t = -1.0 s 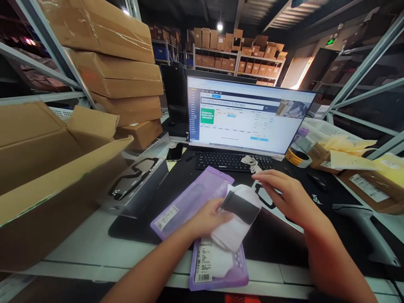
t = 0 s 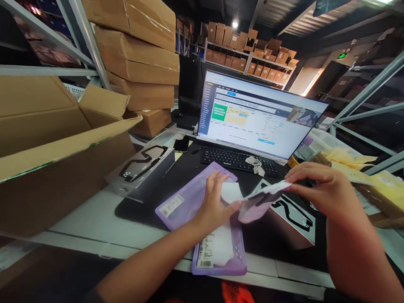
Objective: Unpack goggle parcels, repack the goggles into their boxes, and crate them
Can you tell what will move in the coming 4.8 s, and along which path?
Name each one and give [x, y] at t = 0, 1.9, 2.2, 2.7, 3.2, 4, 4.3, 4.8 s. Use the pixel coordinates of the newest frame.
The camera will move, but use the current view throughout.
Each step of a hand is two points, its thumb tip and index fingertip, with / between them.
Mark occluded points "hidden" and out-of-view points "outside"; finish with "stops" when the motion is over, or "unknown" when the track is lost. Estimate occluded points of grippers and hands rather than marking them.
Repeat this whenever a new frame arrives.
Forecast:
white socks with grey band: [262, 200] [221, 165] [217, 167] [226, 169] [226, 174] [211, 199] [219, 201] [222, 205]
right hand: [283, 185]/[289, 185] [219, 116]/[225, 120] [216, 121]/[222, 127] [237, 125]/[240, 128] [238, 136]/[242, 135] outside/[218, 295] [239, 290]/[232, 285] [269, 287]/[249, 277]

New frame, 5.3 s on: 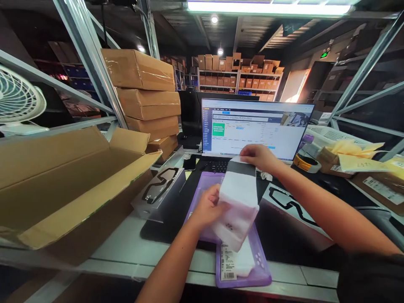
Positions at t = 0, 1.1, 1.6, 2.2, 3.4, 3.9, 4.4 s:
white socks with grey band: [239, 198] [240, 201] [222, 190] [233, 174] [283, 175] [310, 195] [297, 196]
purple zip pouch: [202, 198] [202, 198] [202, 198] [202, 198] [208, 233] [205, 239] [195, 242]
left hand: [235, 206]/[229, 199] [232, 189]/[231, 185] [216, 180]/[213, 176] [231, 182]/[226, 174] [233, 208]/[235, 191] [252, 202]/[252, 182] [279, 202]/[281, 178]
right hand: [242, 159]/[242, 158] [240, 184]/[243, 175] [227, 198]/[226, 190] [242, 179]/[237, 172] [291, 178]/[287, 172] [320, 198]/[314, 191] [313, 203]/[311, 189]

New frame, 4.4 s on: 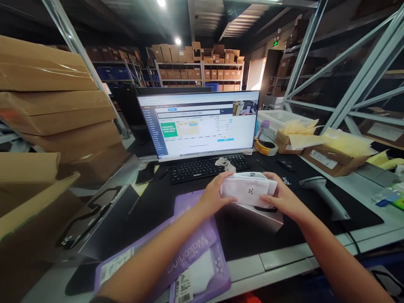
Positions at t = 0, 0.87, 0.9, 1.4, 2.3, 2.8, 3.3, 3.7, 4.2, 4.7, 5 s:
white socks with grey band: [248, 189] [251, 195] [251, 195] [245, 192] [202, 214] [159, 259] [152, 260] [140, 262] [101, 281] [104, 224] [128, 212]
left hand: [234, 200]/[232, 175] [235, 198]/[237, 194] [235, 197]/[237, 193] [236, 195]/[230, 200] [181, 219]/[192, 212] [145, 257]/[141, 256] [153, 244]/[154, 234] [126, 238]/[148, 237] [81, 237]/[113, 243] [54, 242]/[97, 204] [138, 224]/[126, 212]
right hand: [260, 195]/[261, 178] [265, 200]/[269, 194] [264, 199]/[267, 193] [256, 201]/[252, 189] [224, 239]/[212, 213] [170, 243]/[163, 252] [147, 235]/[144, 240] [145, 220]/[143, 222] [108, 217]/[113, 214] [90, 175]/[102, 170] [87, 165]/[106, 157]

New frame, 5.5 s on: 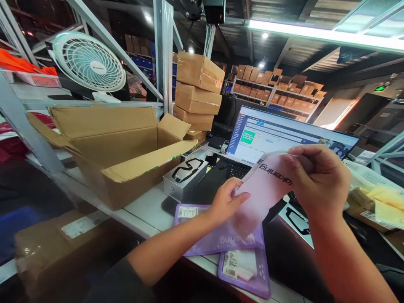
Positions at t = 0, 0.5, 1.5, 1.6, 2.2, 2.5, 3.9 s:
white socks with grey band: [264, 190] [261, 211] [245, 193] [244, 194] [229, 197] [235, 205] [313, 223]
purple zip pouch: [218, 234] [218, 234] [218, 234] [218, 234] [218, 234] [218, 234] [214, 217]
left hand: [250, 194]/[244, 192] [259, 216]/[256, 198] [243, 182]/[247, 177] [237, 184]/[242, 176] [223, 192]/[222, 186] [230, 200]/[214, 177] [252, 250]/[253, 201]
right hand: [285, 156]/[287, 155] [285, 165]/[286, 164] [251, 203]/[244, 190] [249, 204]/[242, 198] [242, 208]/[238, 200] [247, 200]/[243, 196] [325, 230]/[318, 223]

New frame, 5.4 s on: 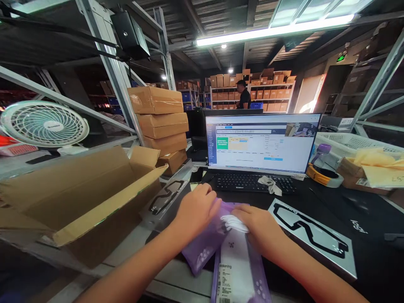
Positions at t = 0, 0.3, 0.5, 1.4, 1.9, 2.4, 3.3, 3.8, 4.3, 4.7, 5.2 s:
white socks with grey band: [234, 223] [231, 227] [232, 229] [230, 182] [214, 181] [197, 178] [181, 197] [189, 191] [199, 210] [205, 213] [218, 230]
purple zip pouch: [205, 238] [212, 235] [213, 236] [206, 233] [203, 228] [199, 219] [177, 211] [191, 189] [201, 191] [207, 195] [217, 213]
left hand: [217, 199]/[215, 203] [212, 201]/[215, 207] [210, 204]/[217, 204] [205, 198]/[211, 195] [199, 193]/[201, 193] [191, 189]/[195, 184] [184, 160]/[186, 144] [177, 159]/[175, 148] [189, 162]/[184, 154] [198, 172]/[200, 173] [200, 178]/[197, 184]
right hand: [249, 227]/[230, 218] [242, 226]/[229, 218] [243, 227]/[228, 221] [245, 179]/[247, 183] [227, 178]/[225, 177] [210, 167]/[210, 165] [195, 181]/[204, 176] [203, 179]/[219, 174] [212, 167]/[225, 170] [223, 169]/[225, 164] [223, 174]/[226, 176]

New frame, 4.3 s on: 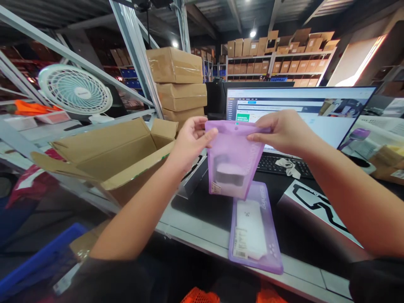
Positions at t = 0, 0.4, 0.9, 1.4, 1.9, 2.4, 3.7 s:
white socks with grey band: [230, 177] [234, 181] [246, 196] [252, 200] [238, 204] [253, 219] hidden
purple zip pouch: [232, 160] [237, 164] [249, 182] [261, 190] [255, 187] [256, 215] [215, 176]
purple zip pouch with white socks: [254, 226] [254, 226] [254, 226] [254, 226] [254, 226] [254, 226] [214, 188]
left hand: [220, 131]/[212, 123] [228, 142]/[227, 144] [230, 148]/[225, 155] [230, 155]/[227, 158] [215, 154]/[208, 157] [244, 186]/[231, 174] [205, 175]/[203, 161]
right hand: [244, 137]/[256, 143] [255, 140]/[256, 137] [254, 146]/[255, 149] [238, 154]/[245, 156] [270, 159]/[282, 164] [267, 168]/[274, 171] [320, 217]/[311, 201]

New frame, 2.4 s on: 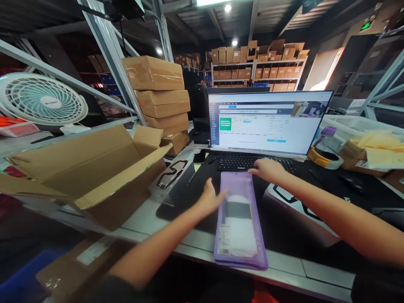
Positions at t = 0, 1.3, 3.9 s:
purple zip pouch: [239, 215] [200, 181] [213, 178]
purple zip pouch with white socks: [243, 240] [202, 193] hidden
silver goggle box: [297, 210] [297, 210] [279, 189]
left hand: [228, 189]/[216, 178] [190, 181]/[189, 167] [249, 181]/[248, 181]
right hand: [249, 169]/[255, 172] [294, 211]/[286, 197] [327, 181]/[324, 187]

